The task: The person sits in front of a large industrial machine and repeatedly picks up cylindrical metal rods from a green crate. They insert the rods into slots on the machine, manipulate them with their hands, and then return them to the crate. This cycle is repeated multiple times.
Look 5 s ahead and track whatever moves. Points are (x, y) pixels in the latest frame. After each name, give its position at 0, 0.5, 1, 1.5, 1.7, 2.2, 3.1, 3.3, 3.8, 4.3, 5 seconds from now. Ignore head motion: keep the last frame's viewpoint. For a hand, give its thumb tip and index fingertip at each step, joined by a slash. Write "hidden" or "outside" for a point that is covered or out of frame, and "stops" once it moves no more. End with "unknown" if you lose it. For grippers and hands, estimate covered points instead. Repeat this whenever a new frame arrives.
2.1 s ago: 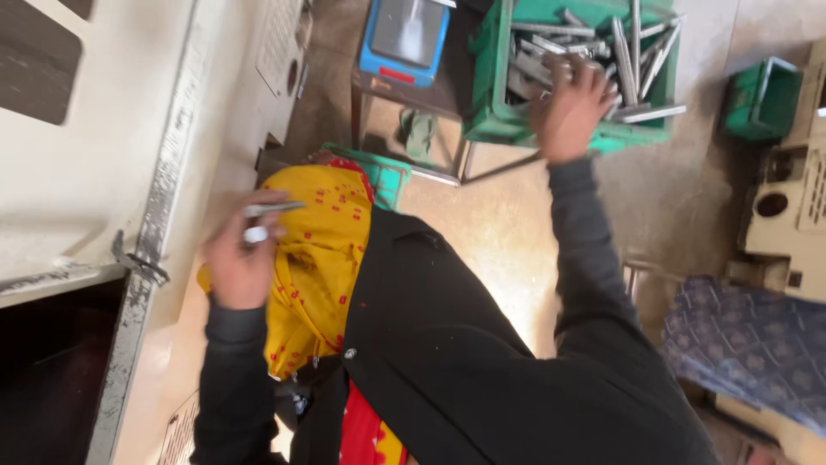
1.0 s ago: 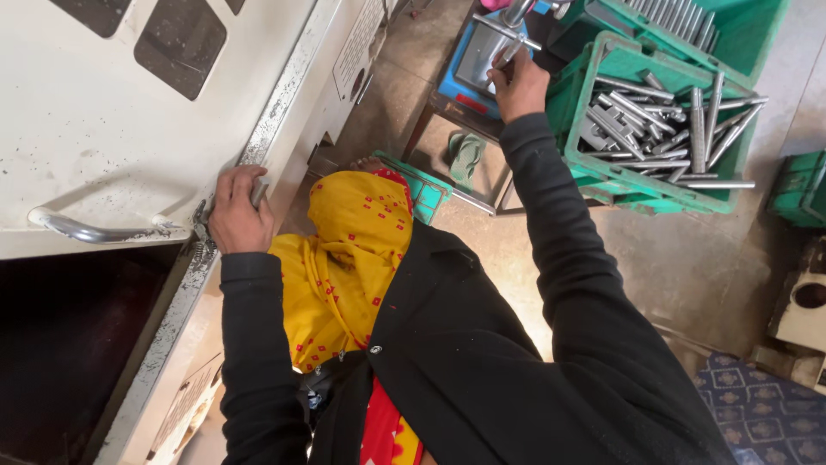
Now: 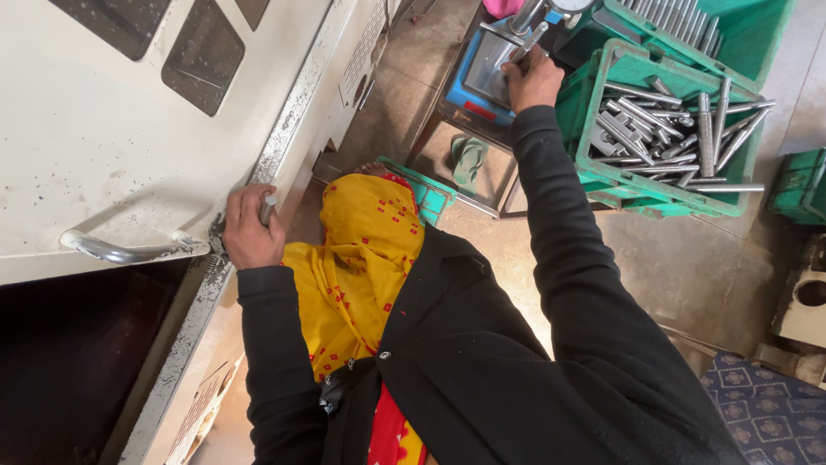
steel rod: (528, 45) (525, 45) (518, 46) (520, 79) (514, 70) (518, 70) (526, 45) (524, 46) (524, 85) (528, 75) (523, 65)
right hand: (505, 64)/(515, 56) (501, 62)/(516, 53) (494, 64)/(500, 63) (519, 68)/(528, 71) (506, 67)/(521, 62) (500, 88)/(510, 82) (506, 62)/(516, 51) (501, 66)/(517, 55) (530, 89)/(532, 92) (532, 64)/(545, 66) (504, 81)/(521, 74)

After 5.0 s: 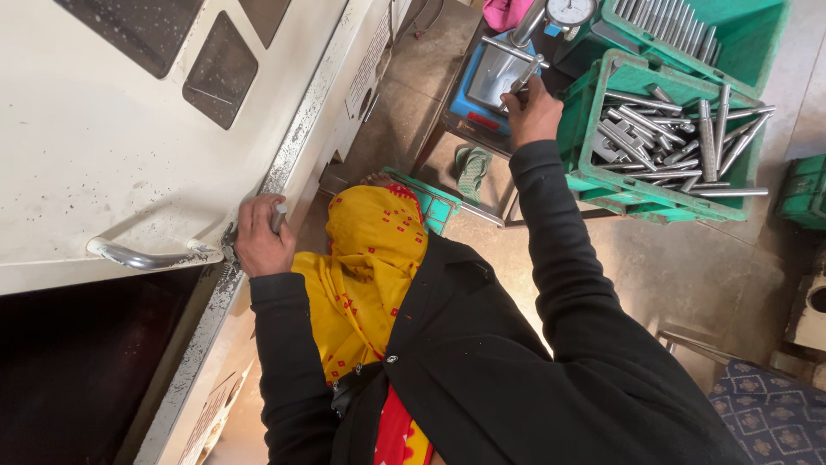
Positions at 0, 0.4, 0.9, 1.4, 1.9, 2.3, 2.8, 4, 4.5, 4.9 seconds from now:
steel rod: (277, 217) (277, 217) (278, 219) (277, 218) (277, 218) (270, 219) (256, 223) (264, 220) (335, 234) (335, 285)
steel rod: (523, 80) (521, 82) (526, 74) (530, 59) (527, 64) (516, 79) (562, 177) (616, 130) (578, 143) (347, 229)
flat notched metal gauge plate: hidden hidden hidden hidden hidden hidden hidden (637, 140) (547, 135) (355, 263)
left hand: (275, 213)/(278, 200) (274, 211)/(277, 199) (275, 214)/(279, 199) (274, 215)/(278, 200) (275, 213)/(277, 201) (271, 222)/(273, 200) (258, 218)/(264, 202) (266, 217)/(271, 200) (349, 225)/(359, 222) (330, 256)/(340, 246)
right hand: (505, 95)/(521, 88) (502, 97)/(519, 87) (504, 89)/(518, 82) (508, 75)/(521, 69) (501, 79)/(527, 61) (499, 77)/(511, 79) (548, 178)/(540, 173) (602, 139)/(622, 132) (559, 158)/(586, 154) (368, 224)/(358, 236)

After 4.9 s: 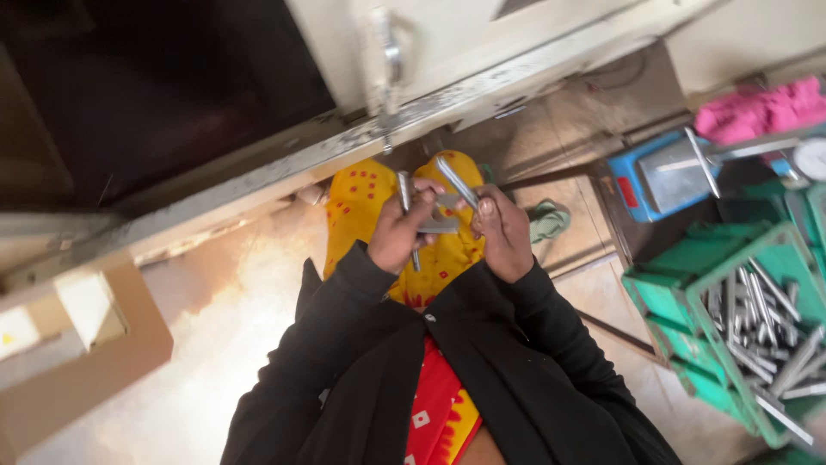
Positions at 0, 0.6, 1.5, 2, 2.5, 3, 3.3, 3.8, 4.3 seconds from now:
steel rod: (409, 220) (378, 202) (379, 202) (374, 207) (389, 207) (447, 231) (416, 218) (406, 218) (416, 224)
steel rod: (462, 186) (412, 215) (409, 219) (404, 214) (420, 235) (555, 263) (770, 342) (733, 299) (715, 292)
flat notched metal gauge plate: (439, 217) (395, 215) (394, 208) (382, 210) (410, 222) (640, 291) (748, 324) hidden hidden
left hand: (427, 195)/(438, 194) (394, 192)/(409, 198) (399, 189)/(411, 196) (388, 191)/(404, 204) (408, 200)/(416, 212) (465, 232)/(476, 233) (436, 218)/(443, 228) (427, 215)/(434, 225) (435, 223)/(441, 232)
right hand: (483, 196)/(463, 198) (419, 224)/(423, 226) (407, 239)/(417, 224) (414, 224)/(408, 209) (406, 251)/(412, 240) (538, 260)/(543, 257) (746, 335)/(762, 350) (709, 300)/(737, 309) (699, 298)/(716, 288)

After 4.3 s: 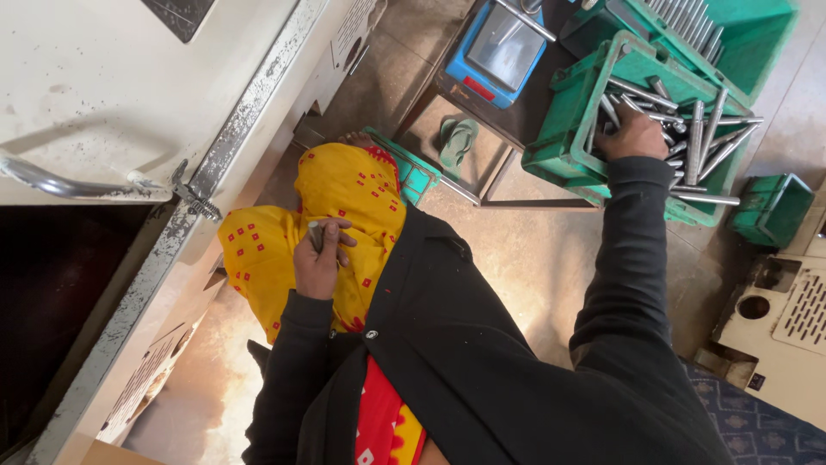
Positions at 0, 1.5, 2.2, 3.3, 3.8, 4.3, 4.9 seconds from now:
steel rod: (318, 236) (322, 241) (298, 224) (311, 246) (296, 229) (302, 262) (265, 278)
steel rod: (612, 112) (335, 219) (344, 221) (319, 224) (324, 238) (487, 157) outside
U-shaped metal snap gauge: (632, 119) (308, 243) (312, 252) (302, 258) (303, 256) (321, 248) (272, 254)
left hand: (332, 224)/(346, 226) (320, 202)/(345, 194) (316, 205)/(334, 206) (300, 207)/(319, 213) (305, 206)/(327, 213) (296, 231)/(310, 236) (244, 244)/(265, 248)
right hand: (602, 127)/(611, 108) (353, 226)/(348, 211) (358, 240)/(359, 218) (346, 232)/(330, 216) (346, 256)/(333, 233) (495, 177)/(489, 168) outside

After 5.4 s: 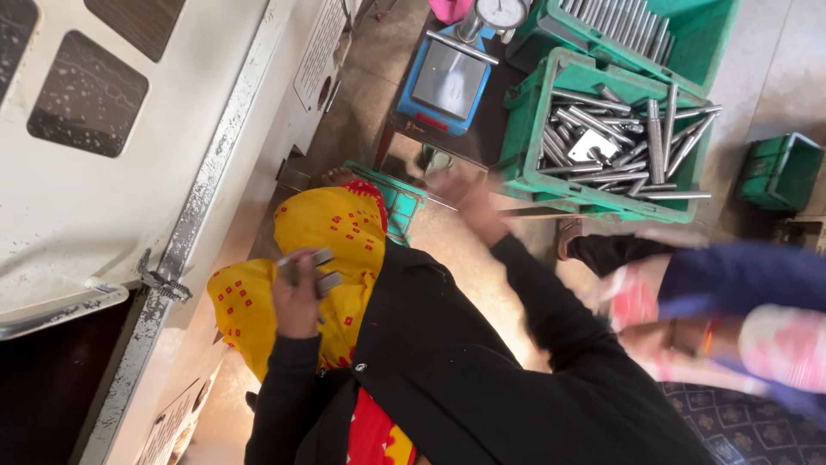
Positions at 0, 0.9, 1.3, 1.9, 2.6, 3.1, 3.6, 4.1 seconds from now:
steel rod: (299, 287) (308, 306) (299, 309) (241, 331) (177, 373) (172, 360) outside outside
U-shaped metal snap gauge: (320, 271) (612, 139) (594, 164) (553, 220) hidden hidden hidden hidden
steel rod: hidden hidden (574, 119) (232, 320) (157, 388) (169, 306) (93, 299) (45, 247)
sliding machine door with windows: (77, 181) (77, 181) (77, 181) (77, 181) (77, 181) (77, 181) (77, 181) outside
left hand: (306, 259)/(316, 255) (302, 274)/(312, 265) (282, 279)/(290, 269) (194, 329)/(197, 309) (114, 374)/(128, 370) (175, 362)/(150, 324) outside outside
right hand: (427, 190)/(421, 181) (606, 119)/(618, 120) (580, 113)/(581, 119) (289, 322)/(260, 300) (158, 440)/(97, 439) (228, 340)/(200, 333) (90, 331)/(14, 314) (23, 279)/(24, 267)

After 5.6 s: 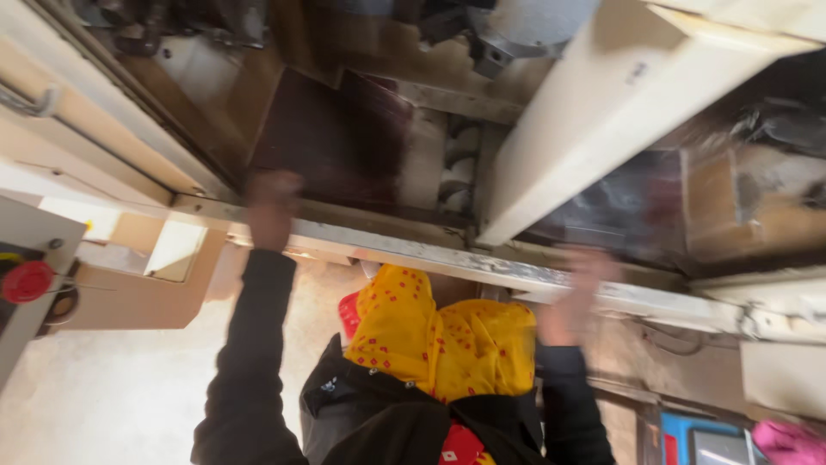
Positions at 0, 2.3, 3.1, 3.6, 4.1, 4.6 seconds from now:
left hand: (289, 180)/(293, 174) (335, 227)/(341, 206) stops
right hand: (561, 266)/(571, 253) (280, 32)/(283, 20) unknown

